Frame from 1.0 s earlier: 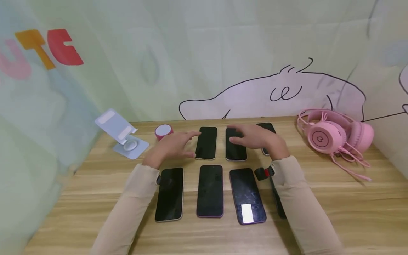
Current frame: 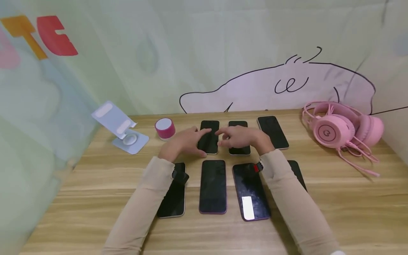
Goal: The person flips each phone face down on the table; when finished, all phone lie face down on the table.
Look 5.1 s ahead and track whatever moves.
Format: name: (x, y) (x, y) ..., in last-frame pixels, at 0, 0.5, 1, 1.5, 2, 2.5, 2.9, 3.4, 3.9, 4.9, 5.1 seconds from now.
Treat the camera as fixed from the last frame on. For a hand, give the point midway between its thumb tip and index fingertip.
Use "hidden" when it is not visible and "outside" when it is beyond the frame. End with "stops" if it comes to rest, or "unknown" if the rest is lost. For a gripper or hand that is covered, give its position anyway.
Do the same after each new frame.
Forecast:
left hand: (201, 142) (205, 141) (204, 140) (205, 140) (206, 141) (207, 135) (206, 132) (201, 132) (197, 132) (194, 139) (194, 139)
right hand: (209, 139) (205, 140) (203, 139) (210, 132) (209, 127) (212, 120) (208, 120) (208, 122) (208, 125) stops

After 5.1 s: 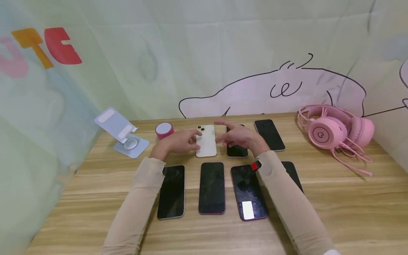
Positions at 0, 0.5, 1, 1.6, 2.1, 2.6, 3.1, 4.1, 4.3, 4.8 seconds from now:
left hand: (193, 142) (196, 141) (209, 138) (223, 141) (223, 141) (225, 141) (226, 139) (232, 127) stops
right hand: (209, 130) (217, 128) (232, 128) (240, 129) (240, 130) (242, 131) (242, 132) (236, 133) (235, 134) (234, 136)

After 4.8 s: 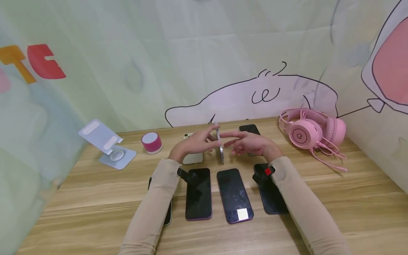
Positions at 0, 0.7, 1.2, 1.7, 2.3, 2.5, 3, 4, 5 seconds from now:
left hand: (213, 134) (208, 134) (210, 138) (210, 141) (211, 143) (210, 144) (212, 144) (234, 144) (244, 145)
right hand: (219, 141) (219, 139) (223, 138) (227, 135) (230, 136) (228, 137) (226, 136) (249, 132) (254, 133)

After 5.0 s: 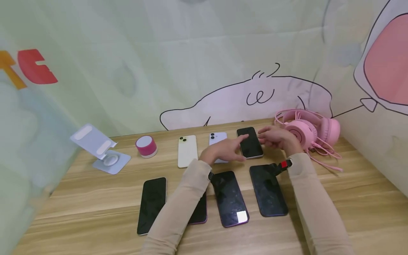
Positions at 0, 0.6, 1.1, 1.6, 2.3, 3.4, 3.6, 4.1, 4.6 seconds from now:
lavender phone: (250, 142) (249, 140) (244, 140) (241, 140) (241, 142) (248, 144) stops
left hand: (239, 147) (240, 143) (240, 140) (237, 138) (230, 142) (234, 147) (233, 148) (233, 148) (228, 144)
right hand: (250, 134) (245, 131) (240, 132) (239, 136) (239, 134) (245, 135) stops

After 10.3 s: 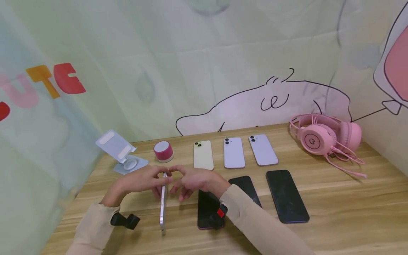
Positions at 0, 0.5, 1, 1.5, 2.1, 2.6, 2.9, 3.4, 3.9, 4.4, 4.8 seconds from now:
left hand: (166, 177) (158, 180) (157, 181) (158, 187) (159, 189) (159, 189) (159, 189) (165, 190) (179, 189) (188, 188) (196, 186)
right hand: (164, 178) (164, 183) (164, 183) (166, 184) (168, 185) (170, 185) (174, 183) (190, 180) (202, 178) (209, 177) (209, 180)

